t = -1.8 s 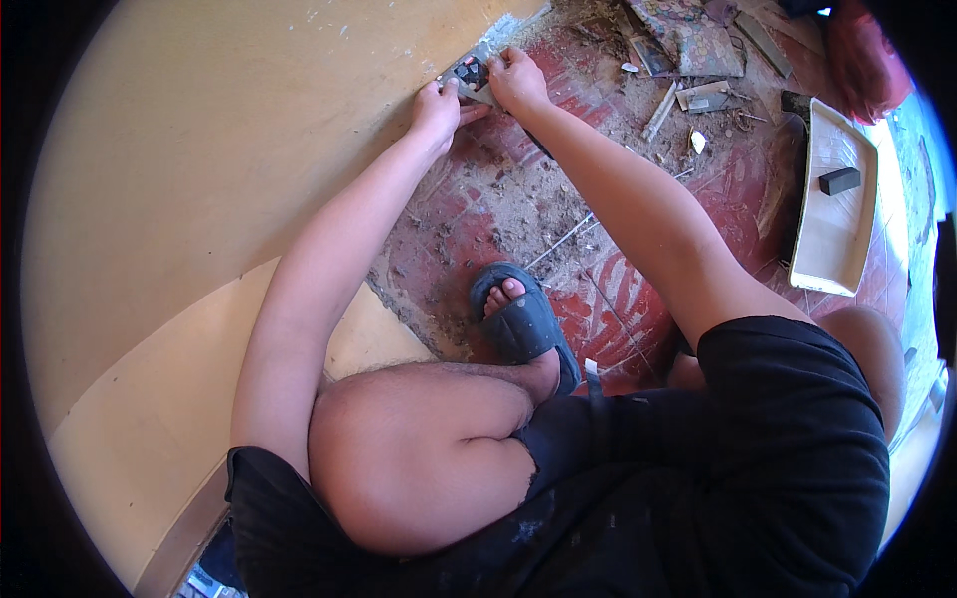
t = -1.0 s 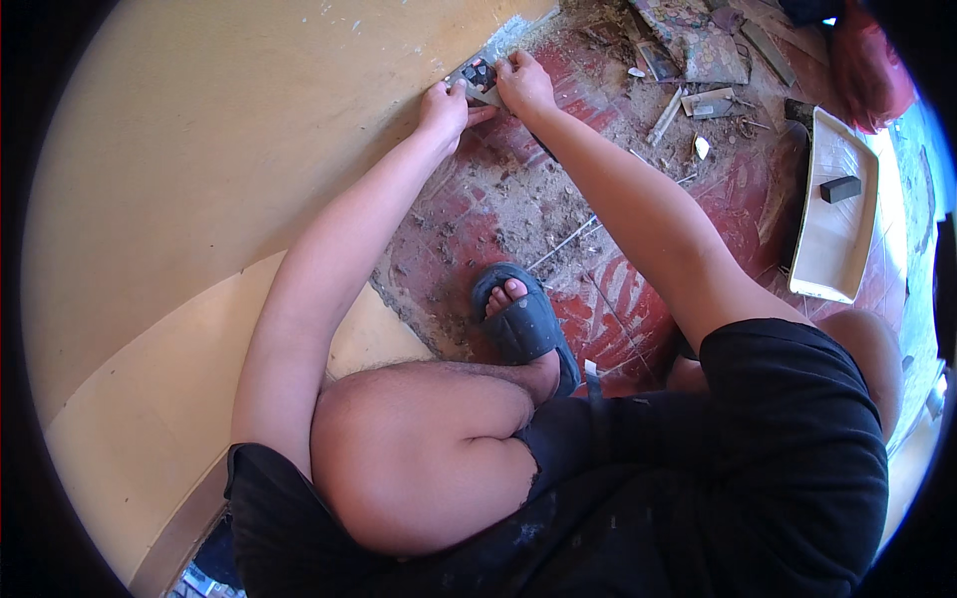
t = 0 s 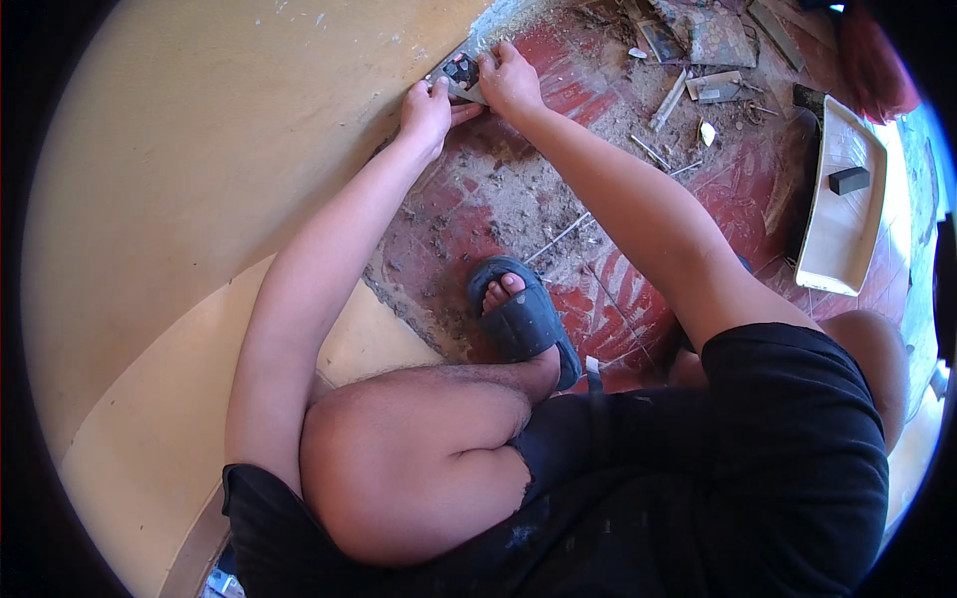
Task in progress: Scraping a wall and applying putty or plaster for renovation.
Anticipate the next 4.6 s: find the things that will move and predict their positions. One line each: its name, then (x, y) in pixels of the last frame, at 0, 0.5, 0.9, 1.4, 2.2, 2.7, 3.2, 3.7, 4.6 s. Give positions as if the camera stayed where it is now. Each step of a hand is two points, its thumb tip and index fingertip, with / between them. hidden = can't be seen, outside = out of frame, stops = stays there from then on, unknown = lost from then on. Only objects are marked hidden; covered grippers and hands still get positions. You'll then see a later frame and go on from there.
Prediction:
metal putty knife with teal and black handle: (473, 81) (468, 82) (469, 85) (462, 83) (463, 82) (470, 85) (567, 77) (609, 99) (594, 87)
left hand: (444, 78)/(454, 84) (438, 78)/(450, 84) (439, 78)/(449, 84) (435, 80)/(446, 87) (436, 77)/(447, 84) (440, 78)/(449, 84) (528, 77)/(533, 89) (578, 63)/(572, 71) (473, 135)/(477, 117)
right hand: (485, 55)/(494, 56) (476, 53)/(487, 54) (479, 58)/(488, 58) (476, 57)/(485, 56) (478, 55)/(487, 56) (483, 57)/(492, 56) (560, 48)/(566, 52) (597, 66)/(602, 63) (588, 60)/(584, 66)

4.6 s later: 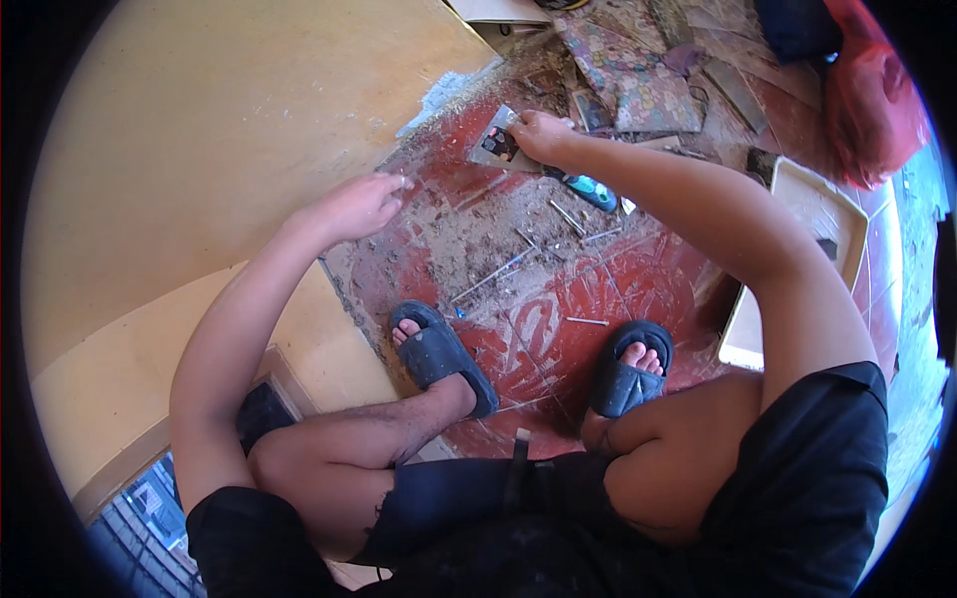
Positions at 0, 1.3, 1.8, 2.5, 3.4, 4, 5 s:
metal putty knife with teal and black handle: (522, 154) (473, 114) (465, 119) (458, 122) (456, 115) (471, 123) (473, 116)
left hand: (399, 195)/(411, 179) (493, 141)/(503, 150) (487, 148)/(488, 155) (485, 152)/(468, 146) (484, 148)/(467, 142) (495, 156)/(477, 146) (501, 139)/(498, 148)
right hand: (514, 130)/(519, 134) (475, 83)/(483, 86) (467, 93)/(468, 102) (462, 95)/(458, 104) (463, 88)/(463, 99) (479, 95)/(473, 107) (471, 85)/(477, 94)

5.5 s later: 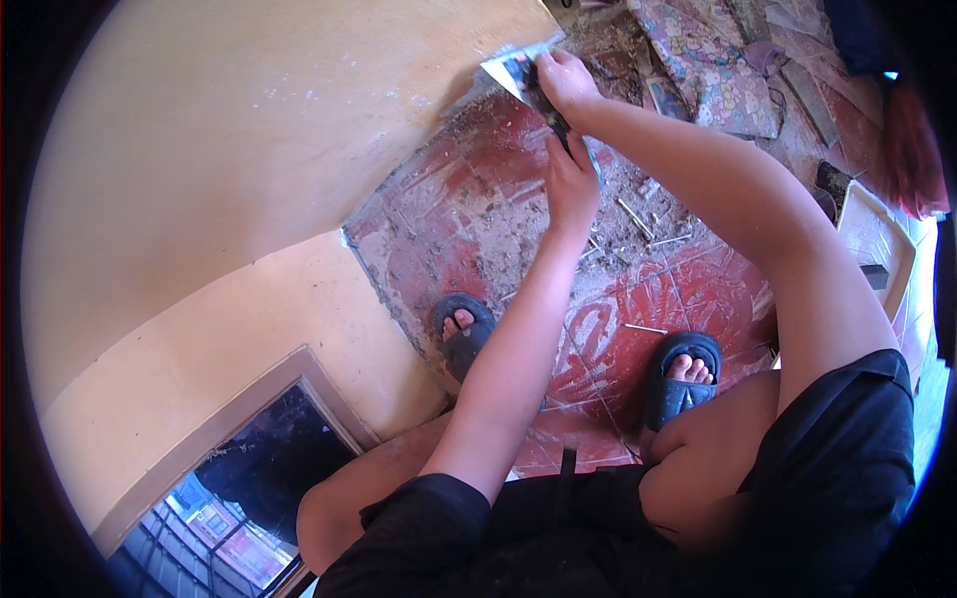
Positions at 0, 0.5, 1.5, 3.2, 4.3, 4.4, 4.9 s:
metal putty knife with teal and black handle: (538, 97) (608, 104) (538, 96) (547, 73) (533, 84) stops
left hand: (578, 133)/(571, 138) (653, 166)/(636, 154) (520, 147)/(520, 135) (421, 168)/(390, 177) (430, 174)/(401, 188) (430, 175)/(400, 188) (418, 183)/(392, 192)
right hand: (542, 55)/(544, 63) (593, 93)/(599, 57) (542, 80)/(574, 76) (540, 53)/(564, 70) (530, 63)/(549, 77) (527, 66)/(545, 84) (530, 61)/(545, 86)

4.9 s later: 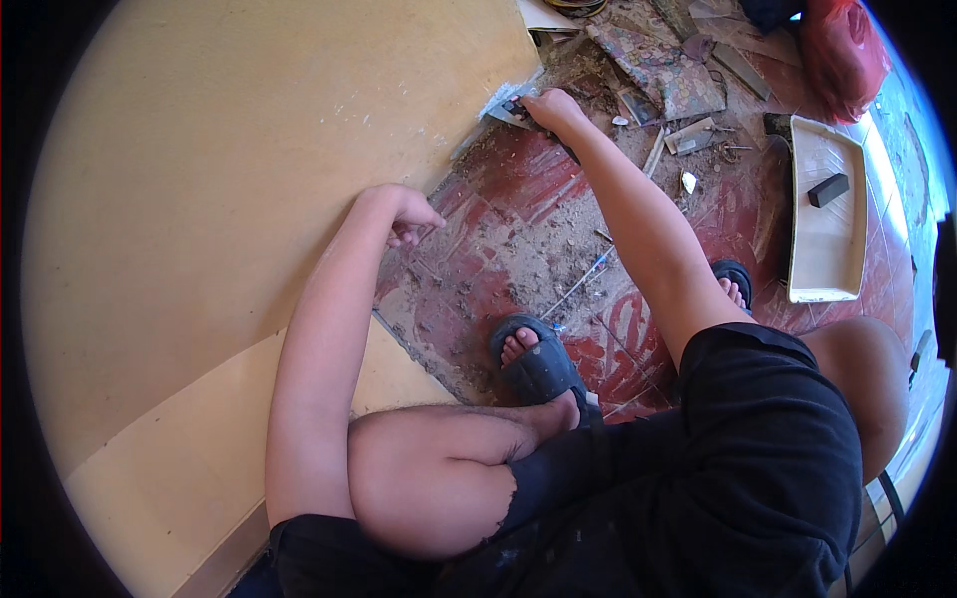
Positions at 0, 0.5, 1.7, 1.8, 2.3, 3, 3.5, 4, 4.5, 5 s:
metal putty knife with teal and black handle: (523, 115) (523, 117) (535, 107) (535, 116) (555, 144) (487, 139) (477, 162) (453, 175) (456, 170) (451, 180)
left hand: (442, 225)/(416, 239) (454, 218)/(427, 226) (461, 216)/(436, 219) (468, 216)/(441, 220) (481, 203)/(454, 210) (493, 238)/(460, 242) (482, 232)/(452, 238) (464, 247)/(437, 252) (468, 251)/(441, 255) (462, 251)/(433, 259)
right hand: (521, 98)/(535, 119) (522, 98)/(535, 110) (532, 90)/(542, 101) (534, 97)/(545, 108) (548, 117)/(558, 127) (497, 129)/(510, 124) (482, 143)/(498, 139) (456, 160)/(473, 155) (459, 160)/(473, 153) (454, 169)/(469, 162)

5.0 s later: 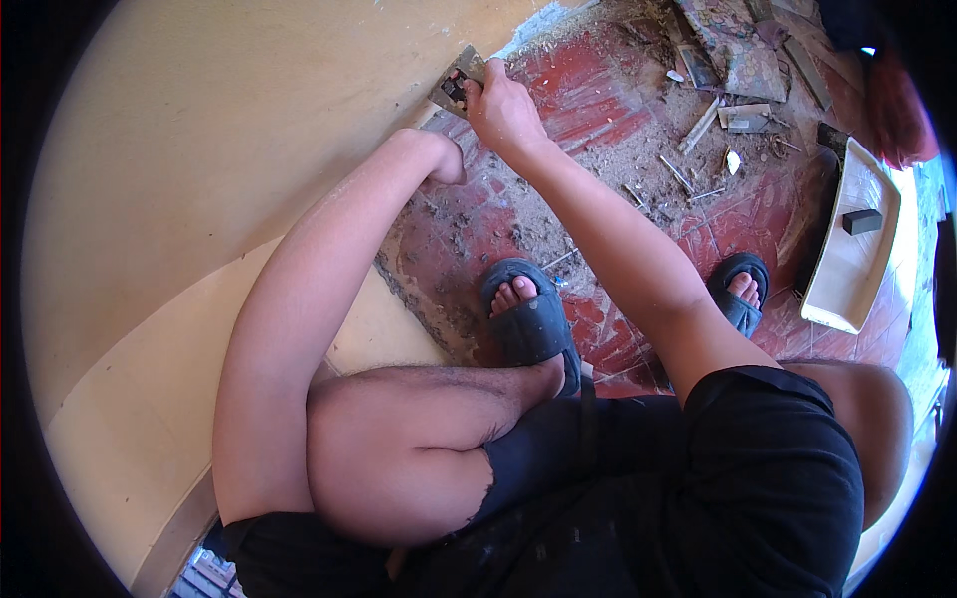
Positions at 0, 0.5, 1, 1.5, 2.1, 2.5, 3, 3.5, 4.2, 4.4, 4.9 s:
metal putty knife with teal and black handle: (467, 97) (454, 98) (469, 104) (471, 101) (463, 101) (456, 102) (491, 102) (492, 95) (496, 89) (512, 88) (509, 83)
left hand: (465, 180)/(430, 184) (466, 179)/(443, 171) (463, 190)/(433, 190) (502, 130)/(531, 146) (490, 128)/(525, 141) (489, 130)/(523, 142) (522, 122)/(550, 144) (525, 120)/(555, 139) (531, 121)/(559, 137) (544, 116)/(570, 134) (546, 109)/(572, 129)
right hand: (473, 85)/(491, 81) (461, 82)/(481, 78) (480, 93)/(497, 88) (473, 80)/(494, 80) (460, 84)/(487, 81) (454, 80)/(482, 79) (487, 77)/(516, 78) (487, 73)/(511, 71) (492, 68)/(513, 67) (504, 61)/(529, 64) (501, 60)/(525, 64)

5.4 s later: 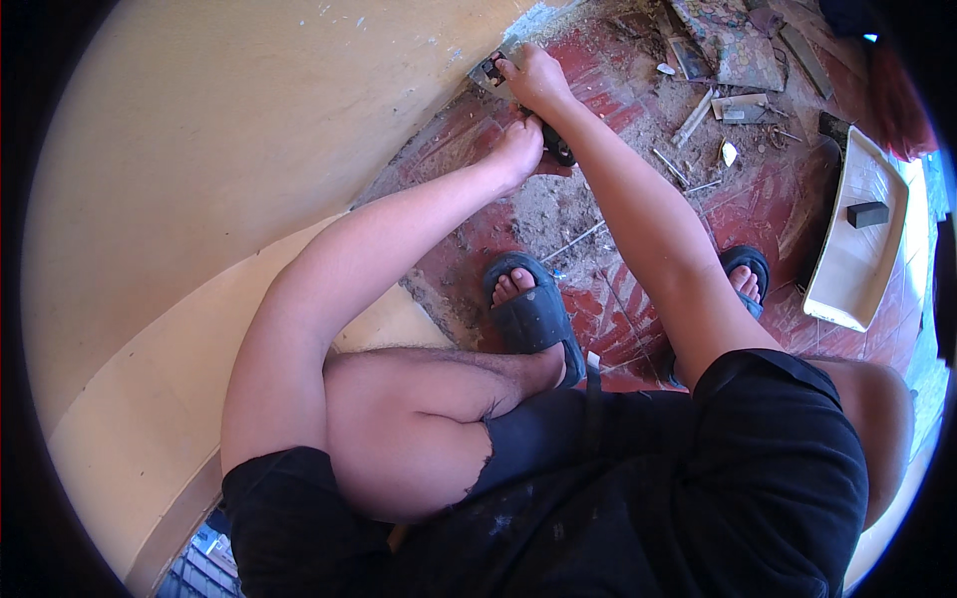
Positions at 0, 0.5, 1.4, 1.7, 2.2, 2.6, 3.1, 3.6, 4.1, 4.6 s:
left hand: (539, 111)/(563, 130) (538, 113)/(561, 129) (536, 115)/(555, 129) (534, 116)/(550, 128) (536, 117)/(548, 123) (536, 120)/(550, 127) (534, 119)/(544, 121) (533, 122)/(544, 127) (536, 121)/(547, 126) (542, 116)/(558, 128)

